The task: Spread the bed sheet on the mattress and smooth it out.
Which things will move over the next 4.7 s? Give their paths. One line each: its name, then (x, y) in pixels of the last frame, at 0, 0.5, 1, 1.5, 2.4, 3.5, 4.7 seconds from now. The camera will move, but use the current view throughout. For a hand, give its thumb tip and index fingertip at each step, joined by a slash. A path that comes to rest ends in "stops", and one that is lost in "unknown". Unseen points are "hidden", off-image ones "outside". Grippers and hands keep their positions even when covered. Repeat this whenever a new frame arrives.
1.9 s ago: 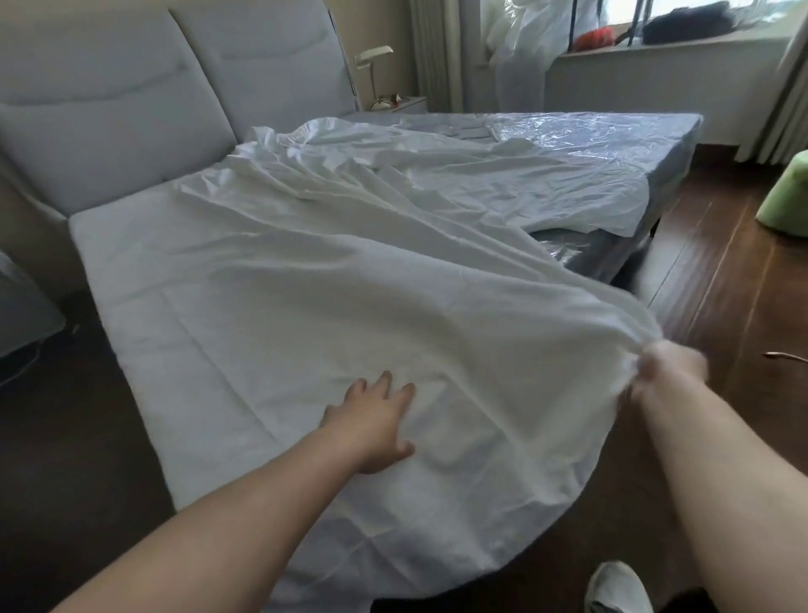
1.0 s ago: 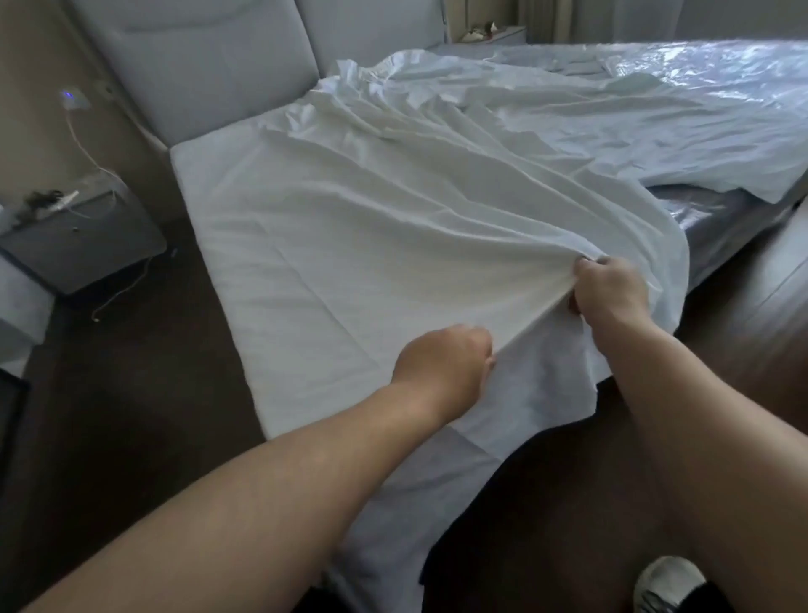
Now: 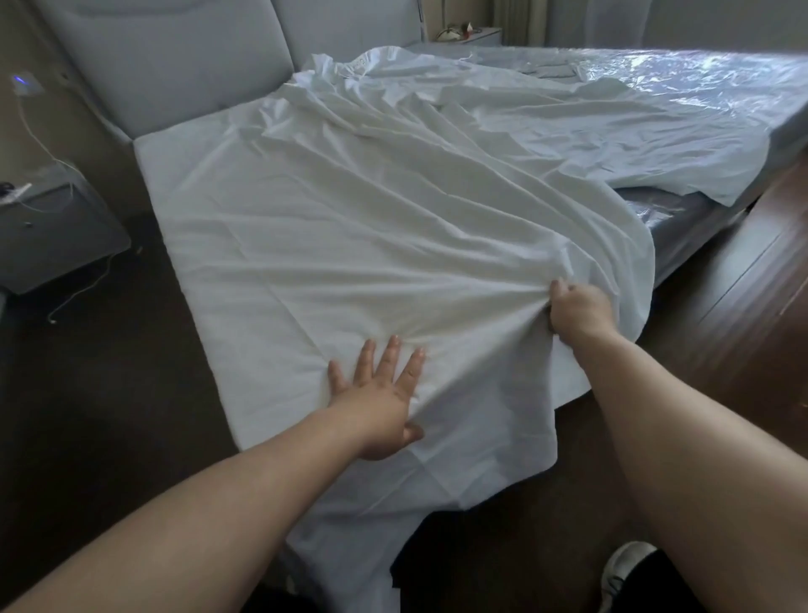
white bed sheet: (398, 209) (393, 204) (394, 194) (439, 135) outside outside outside
left hand: (423, 426)/(420, 344) (422, 436)/(427, 343) (506, 340)/(494, 290) (552, 270)/(544, 255) (519, 49)/(527, 73) outside outside
right hand: (562, 282)/(549, 315) (517, 305)/(527, 281) (605, 264)/(605, 267) (624, 211)/(620, 226) (551, 105)/(538, 113) outside outside

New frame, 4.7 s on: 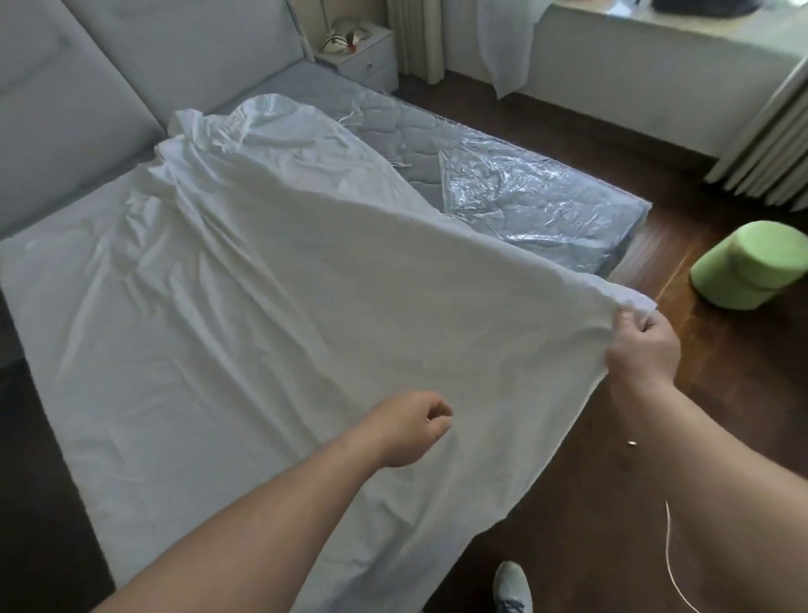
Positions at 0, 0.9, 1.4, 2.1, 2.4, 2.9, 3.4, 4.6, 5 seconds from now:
white bed sheet: (284, 329) (295, 282) (295, 282) (408, 286) (435, 284) (449, 210) (599, 96) (542, 80) (456, 156)
left hand: (448, 415)/(448, 410) (584, 314)/(579, 320) (574, 257)/(568, 261) (541, 288)/(531, 280) (543, 295)/(538, 306) (560, 268)/(541, 273) (727, 82)/(705, 99) (672, 69)/(675, 73) (670, 50)/(674, 49)
right hand: (626, 306)/(612, 329) (690, 308)/(680, 310) (640, 240)/(632, 246) (559, 286)/(551, 283) (547, 302)/(552, 303) (595, 194)/(602, 207) (722, 73)/(739, 86) (708, 85)/(701, 95) (673, 66)/(678, 73)

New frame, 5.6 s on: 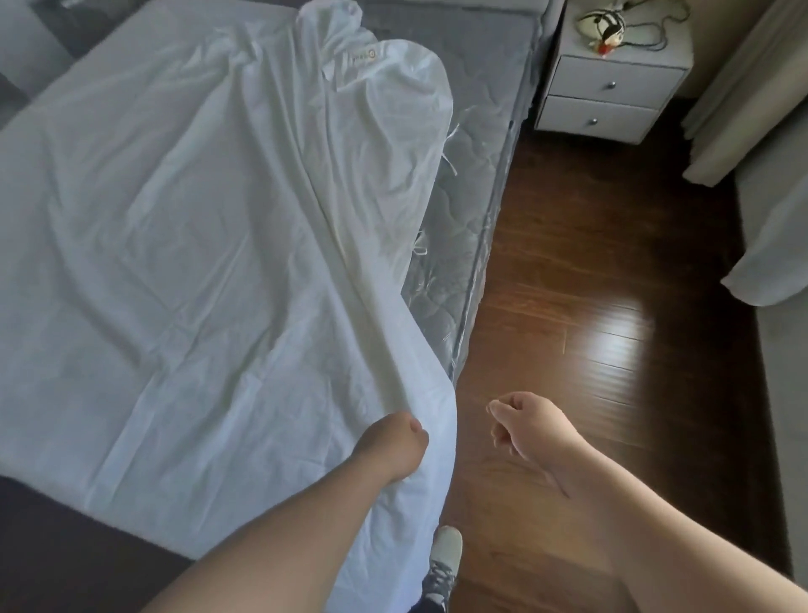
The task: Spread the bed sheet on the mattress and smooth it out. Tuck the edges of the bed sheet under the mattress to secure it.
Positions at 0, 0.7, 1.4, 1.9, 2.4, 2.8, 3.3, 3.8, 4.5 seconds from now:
white bed sheet: (227, 253) (281, 307) (279, 265) (274, 308) (273, 298) (273, 291) (293, 322) (316, 337) (341, 289)
left hand: (411, 431)/(404, 450) (431, 420)/(421, 399) (414, 385)/(419, 402) (395, 401)/(407, 408) (411, 362)/(392, 352) (415, 337)/(403, 334) (424, 371)/(423, 359) (538, 358)/(499, 336) (498, 305)/(493, 305)
right hand: (496, 404)/(489, 418) (448, 390)/(443, 400) (445, 421)/(425, 412) (410, 341)/(400, 357) (407, 327)/(405, 337) (413, 308)/(398, 314) (470, 314)/(453, 313) (522, 310)/(513, 290) (476, 261)/(476, 272)

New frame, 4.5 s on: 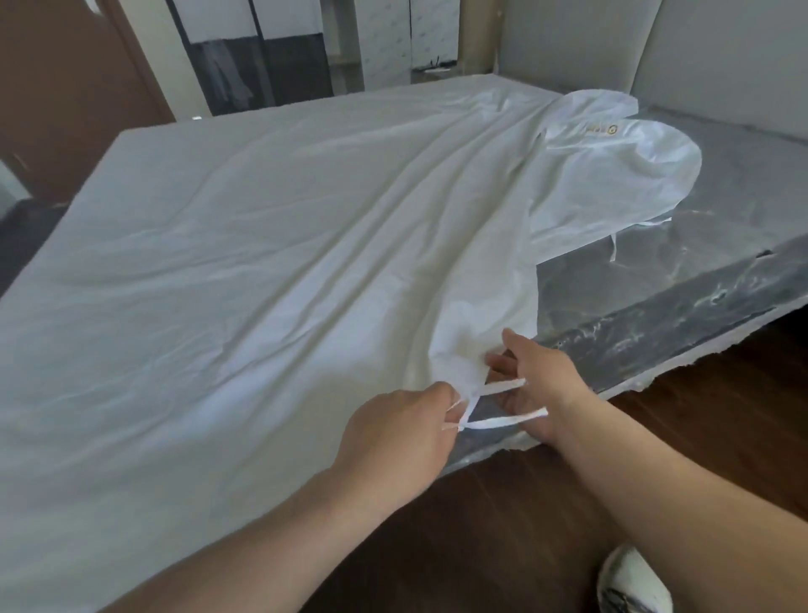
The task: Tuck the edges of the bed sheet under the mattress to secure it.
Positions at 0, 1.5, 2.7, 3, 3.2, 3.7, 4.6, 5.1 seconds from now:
white bed sheet: (328, 253) (321, 289) (270, 303) (286, 308) (314, 285) (314, 285) (423, 223) (431, 224)
left hand: (452, 407)/(450, 403) outside (59, 602)/outside outside (186, 503)/(193, 549) (575, 428)/(575, 438) (561, 287)/(561, 261) (595, 287)/(593, 279)
right hand: (502, 334)/(491, 352) (314, 499)/(327, 495) (315, 522)/(320, 538) (320, 541)/(316, 564) (414, 455)/(406, 476) outside/(778, 444) (620, 273)/(610, 286) (662, 291)/(666, 294)

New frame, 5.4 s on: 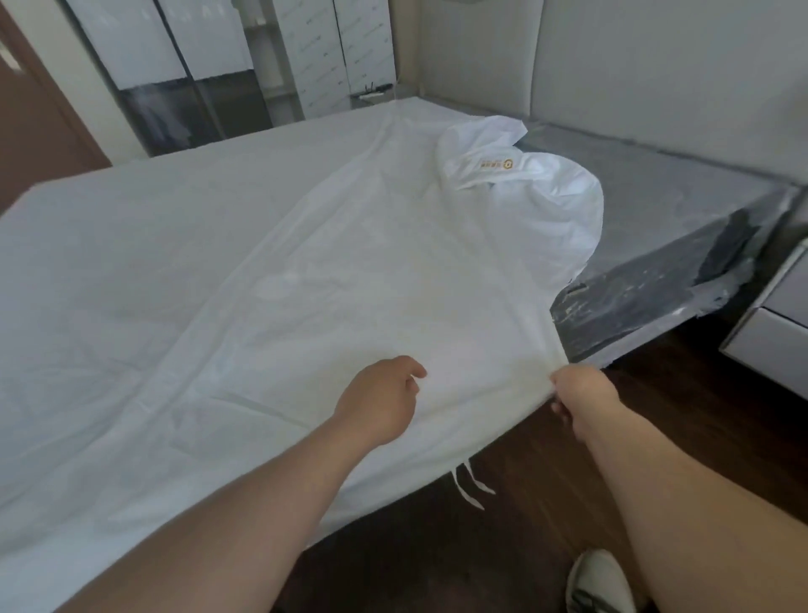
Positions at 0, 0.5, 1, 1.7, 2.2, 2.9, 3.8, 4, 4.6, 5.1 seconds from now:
white bed sheet: (278, 291) (269, 297) (267, 298) (310, 291) (321, 297) (360, 262) (425, 223) (430, 212) (399, 226) (406, 216)
left hand: (405, 380)/(421, 371) (462, 418)/(429, 390) (480, 452)/(480, 443) (511, 457)/(541, 417) (518, 497)/(506, 468) (520, 321)/(516, 297) (586, 264)/(564, 262) (619, 203)/(606, 232) (587, 238)/(569, 215) (562, 255)/(559, 258)
right hand: (554, 382)/(552, 388) (484, 340)/(475, 324) (521, 344)/(527, 349) (659, 368)/(661, 359) (655, 415)/(646, 424) (611, 304)/(600, 320) (647, 234)/(644, 233) (622, 227)/(619, 214) (626, 213)/(619, 218) (571, 187)/(561, 183)

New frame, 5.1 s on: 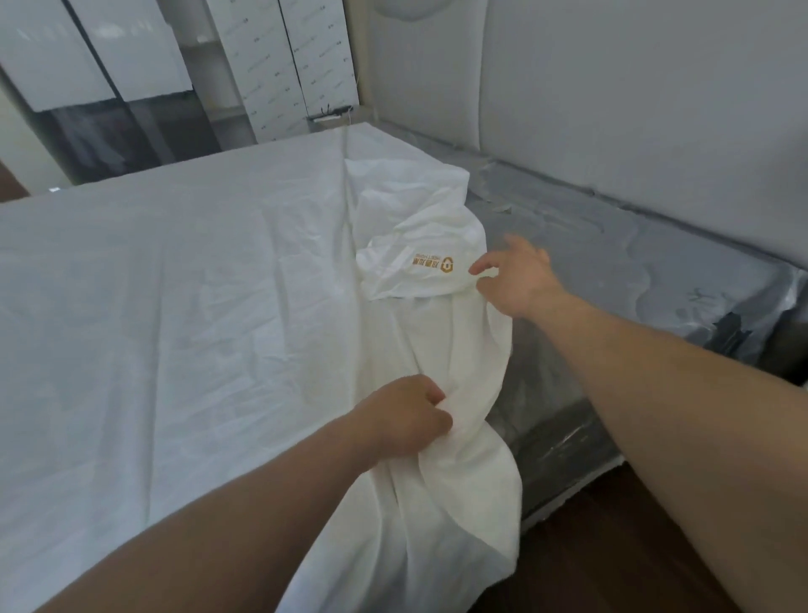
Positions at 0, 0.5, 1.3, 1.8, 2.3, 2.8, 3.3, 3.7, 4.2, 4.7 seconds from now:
white bed sheet: (227, 329) (247, 325) (370, 322) (342, 348) (368, 370) (416, 340) (493, 289) (519, 273) (477, 273) (473, 275)
left hand: (444, 416)/(447, 410) (477, 398)/(458, 409) (577, 441)/(566, 407) (534, 476)/(512, 430) (542, 524)/(528, 464) (587, 474)/(581, 429) (667, 374)/(636, 345) (666, 355)/(638, 355) (629, 392)/(595, 381) (606, 411)/(583, 404)
right hand: (482, 280)/(471, 272) (556, 288)/(547, 247) (636, 411)/(611, 439) (737, 431)/(723, 433) outside outside/(805, 423) (755, 322)/(780, 326) outside (677, 333)/(705, 320) (697, 375)/(694, 394)

